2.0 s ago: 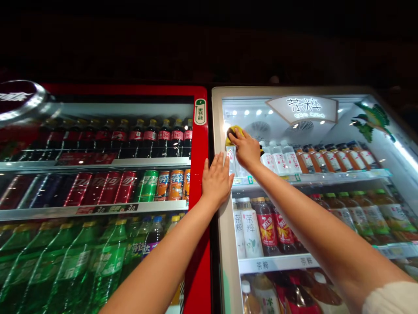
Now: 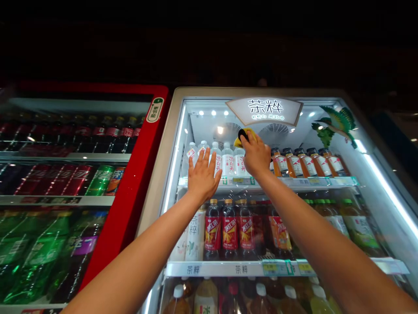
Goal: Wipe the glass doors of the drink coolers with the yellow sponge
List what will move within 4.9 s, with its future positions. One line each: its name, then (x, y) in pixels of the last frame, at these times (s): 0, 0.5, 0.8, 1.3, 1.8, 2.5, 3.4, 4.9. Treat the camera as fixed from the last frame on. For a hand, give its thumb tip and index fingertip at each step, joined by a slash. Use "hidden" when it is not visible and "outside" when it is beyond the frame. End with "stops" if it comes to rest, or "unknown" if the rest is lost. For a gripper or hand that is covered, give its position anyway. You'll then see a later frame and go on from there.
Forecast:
yellow and black sponge: (245, 137) (257, 141) (242, 137) (256, 136) (272, 134) (311, 136) (328, 143) (381, 151)
left hand: (220, 170)/(216, 153) (235, 175)/(230, 157) (242, 177)/(239, 159) (255, 173)/(248, 156) (268, 168)/(264, 152) (303, 175)/(296, 157) (328, 181)/(320, 161) (373, 186)/(366, 164)
right hand: (245, 148)/(236, 136) (258, 154)/(251, 138) (251, 148)/(240, 136) (264, 147)/(251, 135) (280, 146)/(268, 135) (316, 148)/(305, 135) (342, 154)/(326, 140) (389, 164)/(378, 145)

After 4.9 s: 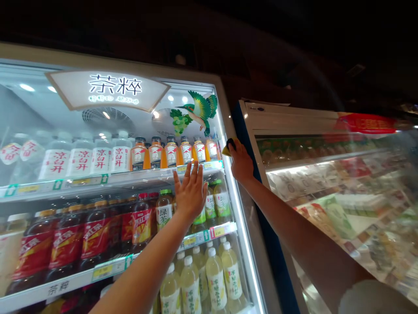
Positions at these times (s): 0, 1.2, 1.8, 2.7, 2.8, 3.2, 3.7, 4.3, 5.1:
yellow and black sponge: (229, 147) (202, 151) (189, 168) (182, 152) (164, 158) (176, 161) (168, 163) (134, 165) (85, 200)
left hand: (205, 183)/(203, 163) (192, 189)/(185, 168) (183, 195)/(174, 174) (148, 199)/(142, 175) (145, 199)/(138, 175) (137, 207)/(128, 182) (128, 210)/(120, 184) (99, 222)/(90, 194) (66, 236)/(62, 208)
right hand: (233, 158)/(228, 142) (209, 164)/(198, 152) (201, 177)/(186, 167) (185, 164)/(176, 150) (171, 172)/(159, 158) (181, 174)/(169, 159) (171, 176)/(161, 162) (142, 179)/(127, 162) (97, 213)/(82, 204)

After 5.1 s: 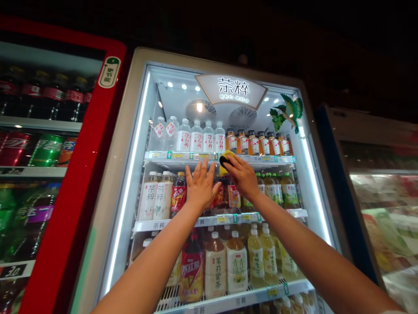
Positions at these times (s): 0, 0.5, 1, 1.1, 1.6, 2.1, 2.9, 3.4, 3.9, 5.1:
yellow and black sponge: (226, 161) (215, 153) (218, 148) (211, 159) (199, 156) (195, 155) (188, 160) (168, 161) (150, 161) (126, 157)
left hand: (218, 181)/(214, 163) (212, 181)/(208, 164) (207, 182)/(202, 164) (204, 182)/(200, 164) (188, 186)/(185, 168) (179, 190)/(177, 170) (159, 190)/(155, 167) (146, 189)/(142, 167) (139, 194)/(135, 171) (117, 218)/(117, 196)
right hand: (233, 171)/(224, 163) (223, 163)/(212, 153) (223, 159)/(214, 150) (219, 168)/(209, 161) (207, 168)/(197, 156) (201, 168)/(192, 156) (192, 168)/(182, 158) (177, 169)/(163, 161) (158, 170)/(146, 162) (128, 166)/(120, 162)

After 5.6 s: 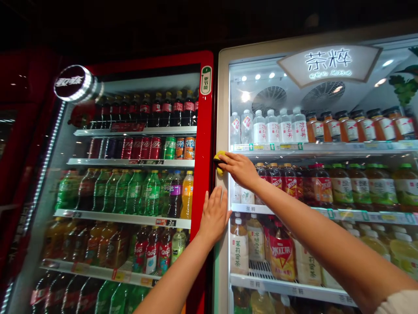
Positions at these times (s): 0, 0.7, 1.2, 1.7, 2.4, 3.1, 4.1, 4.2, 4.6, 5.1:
yellow and black sponge: (219, 161) (232, 160) (245, 159) (272, 156) (301, 173) (325, 156) (350, 157) (375, 158) (362, 156) (376, 164)
left hand: (227, 208)/(226, 190) (230, 215)/(227, 195) (234, 198)/(229, 180) (247, 189)/(244, 171) (268, 192)/(266, 171) (298, 191)/(299, 169) (328, 194)/(331, 170) (329, 195)/(331, 170) (340, 197)/(342, 172) (359, 193)/(365, 167)
right hand: (226, 166)/(216, 164) (238, 171)/(229, 165) (250, 171)/(239, 161) (277, 171)/(266, 156) (306, 191)/(295, 169) (332, 175)/(322, 155) (359, 176)/(347, 156) (378, 176)/(366, 156) (375, 171)/(362, 153) (389, 180)/(375, 160)

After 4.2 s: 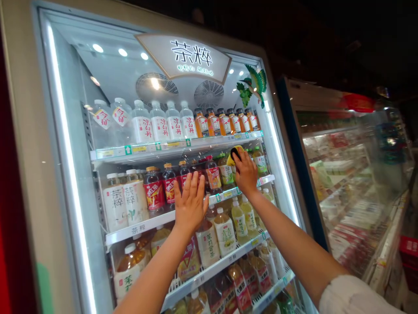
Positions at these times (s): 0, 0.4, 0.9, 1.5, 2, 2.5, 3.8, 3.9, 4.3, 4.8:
yellow and black sponge: (235, 155) (229, 155) (237, 160) (253, 147) (260, 140) (268, 142) (288, 167) (289, 171) (278, 170) (272, 176)
left hand: (208, 197)/(204, 175) (216, 196)/(211, 175) (228, 186)/(226, 166) (247, 179)/(246, 160) (254, 178)/(253, 160) (260, 177)/(263, 159) (273, 184)/(277, 167) (273, 186)/(278, 169) (272, 189)/(275, 171) (267, 194)/(266, 176)
right hand: (238, 169)/(231, 154) (237, 165)/(228, 152) (245, 170)/(236, 157) (260, 159)/(252, 145) (266, 152)/(258, 139) (274, 152)/(266, 139) (291, 176)/(286, 163) (292, 178)/(287, 166) (284, 176)/(276, 168) (277, 182)/(271, 172)

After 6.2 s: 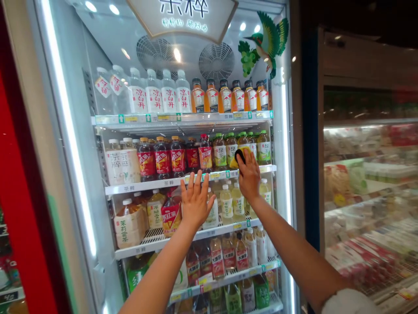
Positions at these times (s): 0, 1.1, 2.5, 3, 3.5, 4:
yellow and black sponge: (240, 157) (211, 159) (165, 198) (142, 201) (125, 196) (113, 195)
left hand: (214, 195)/(208, 175) (187, 201)/(183, 182) (137, 213)/(138, 195) (117, 215)/(116, 195) (115, 217)/(109, 198) (109, 222)/(97, 204)
right hand: (244, 172)/(236, 155) (212, 174)/(206, 156) (175, 207)/(155, 195) (155, 213)/(132, 201) (138, 205)/(116, 197) (121, 207)/(102, 199)

